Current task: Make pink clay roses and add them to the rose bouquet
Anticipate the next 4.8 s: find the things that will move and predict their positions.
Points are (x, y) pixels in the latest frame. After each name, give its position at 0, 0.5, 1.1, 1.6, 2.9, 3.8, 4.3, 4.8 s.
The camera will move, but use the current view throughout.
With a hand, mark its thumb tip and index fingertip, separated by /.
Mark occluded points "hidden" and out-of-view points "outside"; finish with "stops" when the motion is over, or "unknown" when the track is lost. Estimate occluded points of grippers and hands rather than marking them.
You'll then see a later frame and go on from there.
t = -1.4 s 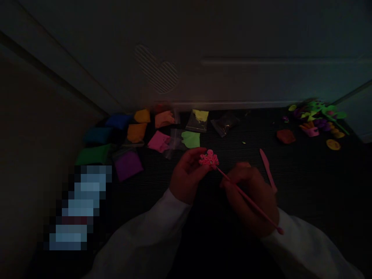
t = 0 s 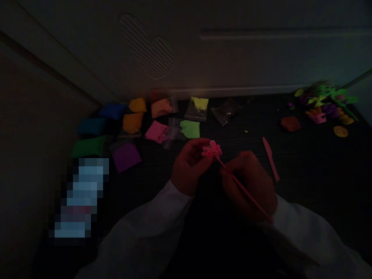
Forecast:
pink clay rose bouquet: (212, 151) (211, 151) (211, 150) (214, 153) (206, 157) (216, 172) stops
long thin pink sculpting tool: (244, 190) (250, 186) (260, 146) (257, 146) (279, 189) (270, 201) (272, 204) (282, 190)
left hand: (214, 157)/(209, 142) (213, 156)/(208, 141) (211, 155)/(206, 140) (214, 154)/(210, 140) (207, 161)/(200, 145) (219, 181)/(214, 162) stops
right hand: (226, 175)/(226, 172) (230, 170)/(231, 168) (244, 140)/(248, 140) (243, 139)/(246, 139) (248, 174)/(248, 174) (262, 200)/(264, 198) (260, 195)/(259, 198) (272, 190)/(262, 190)

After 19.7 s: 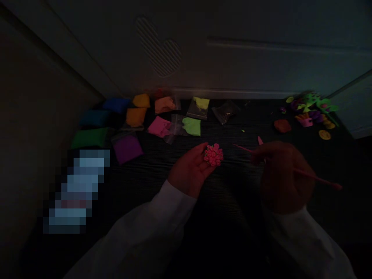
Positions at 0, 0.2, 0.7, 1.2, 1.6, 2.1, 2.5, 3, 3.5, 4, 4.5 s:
long thin pink sculpting tool: (286, 165) (275, 163) (259, 178) (264, 176) (256, 168) (258, 177) (256, 179) (255, 179) (256, 178) (263, 182) (262, 182)
left hand: (205, 148)/(208, 144) (214, 154)/(207, 142) (216, 156)/(208, 142) stops
right hand: (280, 152)/(253, 156) (256, 151)/(249, 155) (234, 172)/(229, 169) (239, 166)/(234, 167) (242, 159)/(233, 153) (241, 169)/(240, 169) (241, 172)/(239, 171) (240, 173)/(238, 172) (240, 172)/(237, 172) (246, 177)/(243, 176) (245, 177)/(243, 175)

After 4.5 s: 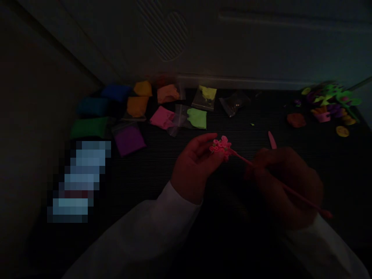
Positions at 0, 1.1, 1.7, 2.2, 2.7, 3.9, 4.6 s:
long thin pink sculpting tool: (279, 182) hidden (276, 179) (280, 181) hidden (270, 176) (258, 141)
left hand: (226, 153)/(218, 136) (225, 152)/(216, 135) (226, 153)/(217, 135) (226, 153)/(217, 134) (208, 142)/(214, 140) (208, 140)/(216, 137) (214, 143)/(217, 135)

